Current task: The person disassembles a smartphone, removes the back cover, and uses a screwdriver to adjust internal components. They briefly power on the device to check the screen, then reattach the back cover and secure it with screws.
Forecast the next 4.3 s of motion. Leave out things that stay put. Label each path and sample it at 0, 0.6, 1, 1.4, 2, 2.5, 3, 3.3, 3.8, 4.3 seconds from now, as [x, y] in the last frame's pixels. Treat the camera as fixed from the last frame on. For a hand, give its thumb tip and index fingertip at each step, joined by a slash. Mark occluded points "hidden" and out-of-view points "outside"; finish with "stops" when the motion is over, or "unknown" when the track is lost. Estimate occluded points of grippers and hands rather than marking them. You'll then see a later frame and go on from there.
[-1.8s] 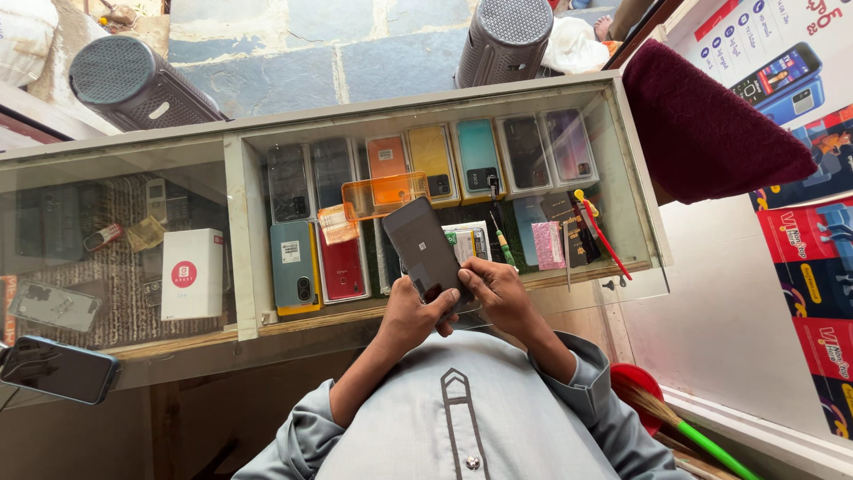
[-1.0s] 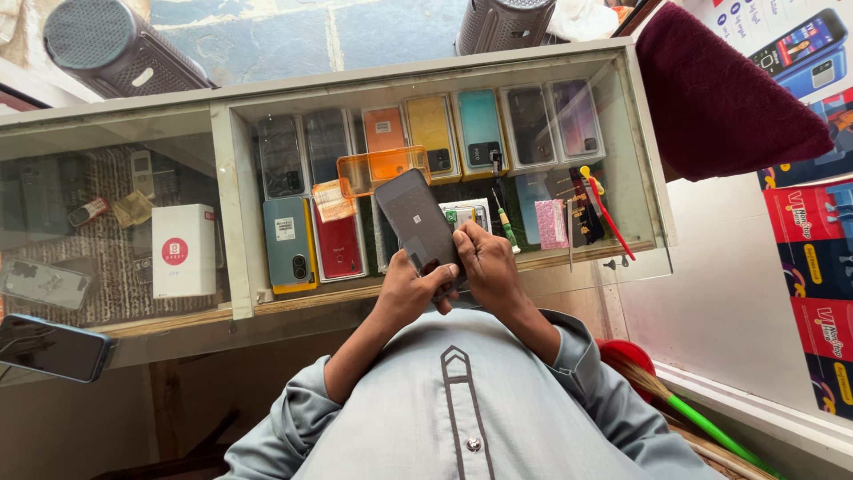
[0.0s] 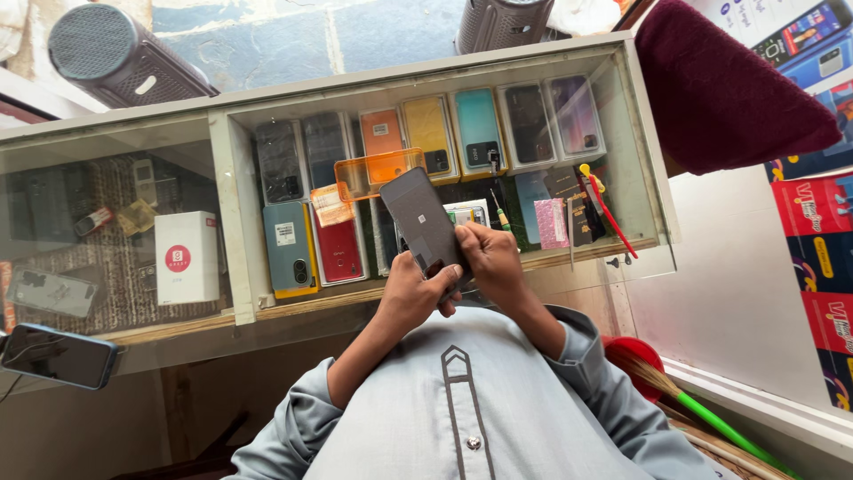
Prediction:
dark grey phone back cover: [424, 225] [424, 226] [420, 226] [419, 227] [427, 237] [448, 246] [444, 249] [466, 265] [466, 258] [418, 225]
left hand: [458, 267]/[458, 275] [461, 268]/[459, 277] [457, 266]/[456, 269] [457, 270]/[456, 278] [462, 278]/[460, 282] [466, 292]/[462, 298] [470, 294]/[466, 289] [477, 316]/[473, 305] [457, 302]/[458, 297] [400, 227]/[413, 237]
right hand: [461, 226]/[458, 245] [460, 225]/[458, 242] [466, 231]/[454, 238] [456, 230]/[459, 245] [451, 224]/[458, 233] [471, 222]/[482, 229] [517, 264]/[520, 267] [488, 221]/[480, 221] [501, 204]/[498, 208] [477, 253]/[478, 259]

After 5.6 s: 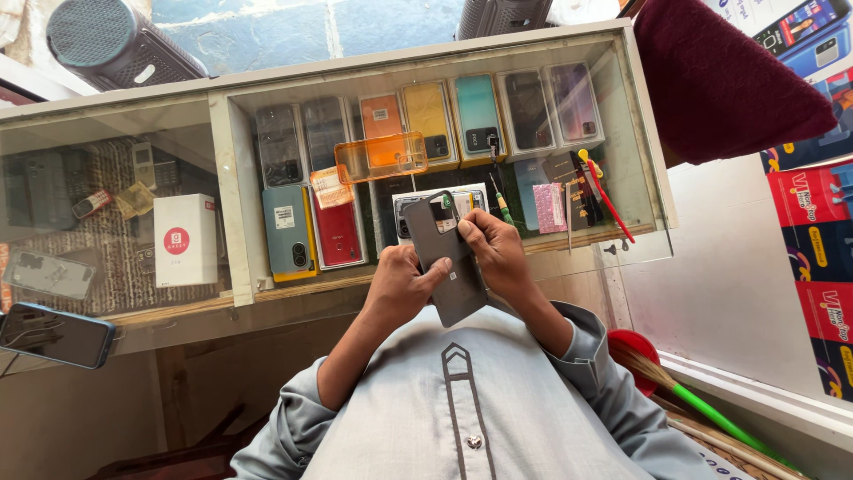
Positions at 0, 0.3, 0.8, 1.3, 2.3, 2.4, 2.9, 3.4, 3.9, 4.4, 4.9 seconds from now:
left hand: [448, 261]/[444, 271] [450, 262]/[444, 273] [450, 262]/[446, 278] [450, 260]/[446, 272] [446, 259]/[441, 274] [444, 260]/[441, 271] [438, 260]/[435, 273] [436, 244]/[433, 247] [429, 234]/[429, 239] [444, 242]/[439, 250] [445, 244]/[441, 251]
right hand: [462, 224]/[460, 236] [459, 215]/[460, 231] [457, 221]/[454, 230] [459, 219]/[452, 230] [446, 209]/[449, 230] [446, 208]/[448, 229] [445, 215]/[442, 229] [446, 208]/[448, 228] [442, 209]/[434, 220] [450, 199]/[451, 228] [457, 209]/[445, 219]

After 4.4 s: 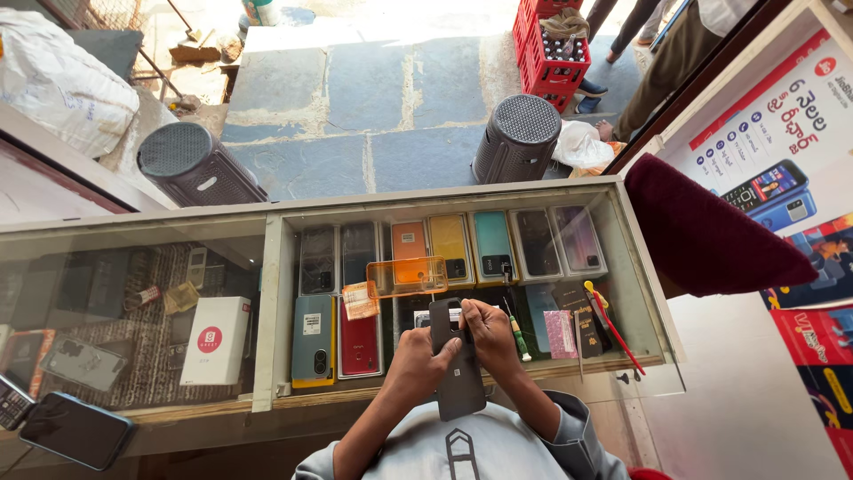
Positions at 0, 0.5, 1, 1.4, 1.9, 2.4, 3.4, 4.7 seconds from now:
left hand: [458, 341]/[453, 348] [459, 343]/[455, 350] [449, 335]/[449, 343] [463, 353]/[459, 361] [461, 354]/[457, 360] [467, 356]/[462, 363] [464, 357]/[460, 365] [459, 356]/[459, 363]
right hand: [465, 301]/[465, 328] [471, 311]/[460, 319] [540, 390]/[544, 379] [484, 318]/[473, 311] [470, 310]/[464, 326] [478, 307]/[471, 328] [472, 307]/[467, 328] [473, 328]/[471, 323]

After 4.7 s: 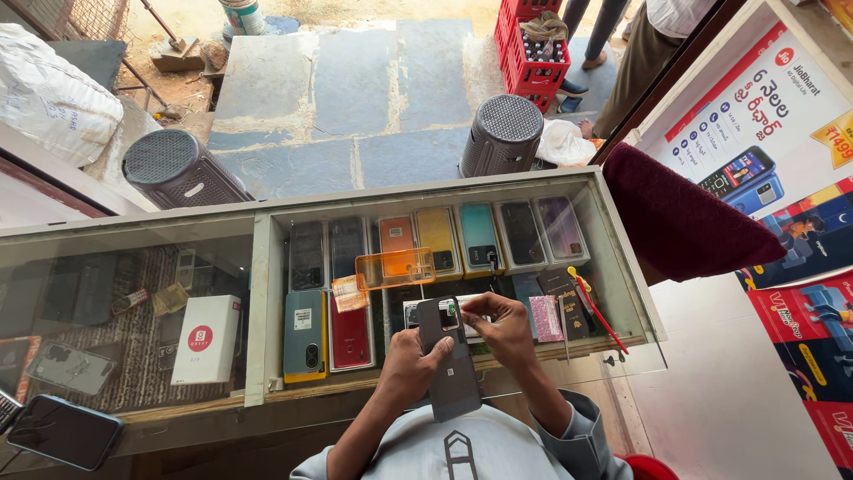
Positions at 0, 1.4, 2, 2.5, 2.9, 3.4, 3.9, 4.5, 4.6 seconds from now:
right hand: [464, 313]/[462, 309] [458, 305]/[451, 312] [458, 302]/[456, 318] [463, 301]/[462, 321] [458, 300]/[455, 317] [459, 296]/[459, 318] [469, 315]/[460, 320] [462, 311]/[472, 315] [461, 304]/[471, 312]

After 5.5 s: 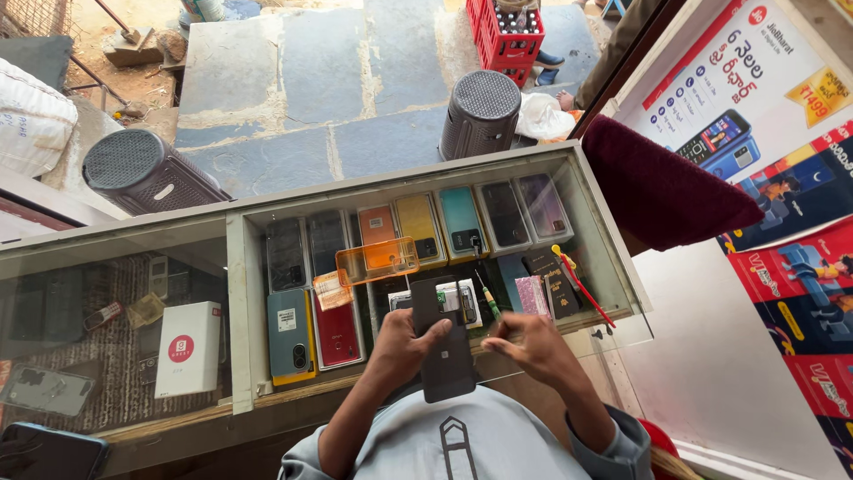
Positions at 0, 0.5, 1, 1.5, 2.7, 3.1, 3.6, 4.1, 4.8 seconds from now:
right hand: [486, 344]/[496, 344] [471, 287]/[465, 307] [466, 285]/[459, 297] [466, 289]/[457, 294] [467, 290]/[469, 287] [502, 376]/[498, 362] [457, 315]/[457, 324] [455, 307]/[460, 321] [466, 301]/[470, 307]

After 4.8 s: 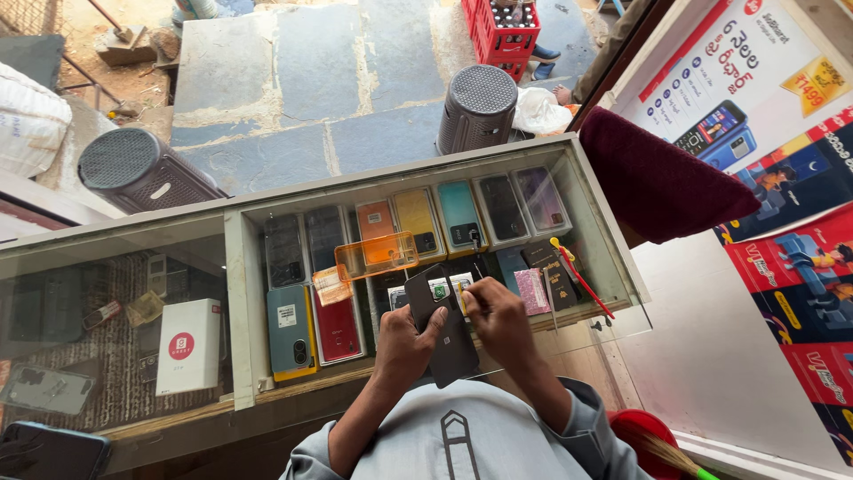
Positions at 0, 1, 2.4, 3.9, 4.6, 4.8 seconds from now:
left hand: [444, 310]/[445, 314] [442, 308]/[441, 316] [444, 315]/[441, 324] [435, 302]/[434, 311] [427, 300]/[426, 311] [428, 299]/[428, 306]
right hand: [465, 293]/[470, 299] [462, 315]/[460, 322] [462, 315]/[471, 329] [472, 335]/[470, 336] [464, 337]/[458, 340] [468, 345]/[460, 343]

